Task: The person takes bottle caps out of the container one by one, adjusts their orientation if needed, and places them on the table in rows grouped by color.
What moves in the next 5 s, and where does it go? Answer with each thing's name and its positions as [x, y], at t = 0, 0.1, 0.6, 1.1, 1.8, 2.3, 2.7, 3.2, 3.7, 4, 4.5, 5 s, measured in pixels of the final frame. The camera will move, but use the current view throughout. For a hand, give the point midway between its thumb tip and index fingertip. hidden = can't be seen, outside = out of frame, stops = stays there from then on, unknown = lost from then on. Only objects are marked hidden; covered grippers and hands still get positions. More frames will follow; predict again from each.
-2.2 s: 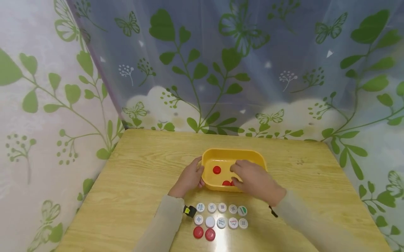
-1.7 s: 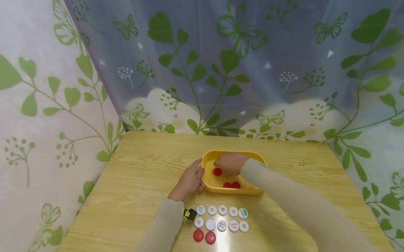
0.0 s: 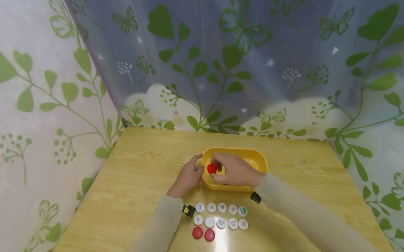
red bottle cap: [212, 169] [216, 189] [225, 244] [221, 236] stops
red bottle cap: [235, 184] [235, 184] [235, 184] [235, 184] [235, 184] [235, 184] [233, 186] hidden hidden hidden [226, 165] [235, 240]
right hand: [212, 172] [217, 191] [227, 241] [223, 238] [235, 192] [239, 171] [234, 180] [233, 176] [232, 174] [230, 171] [227, 166] [228, 236]

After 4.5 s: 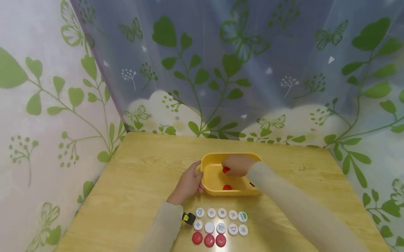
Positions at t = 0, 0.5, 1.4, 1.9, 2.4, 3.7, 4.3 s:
red bottle cap: [226, 169] [235, 245] [234, 247] [232, 241] stops
right hand: [227, 171] [228, 241] [232, 248] [231, 241] [233, 242] [221, 185] [217, 185]

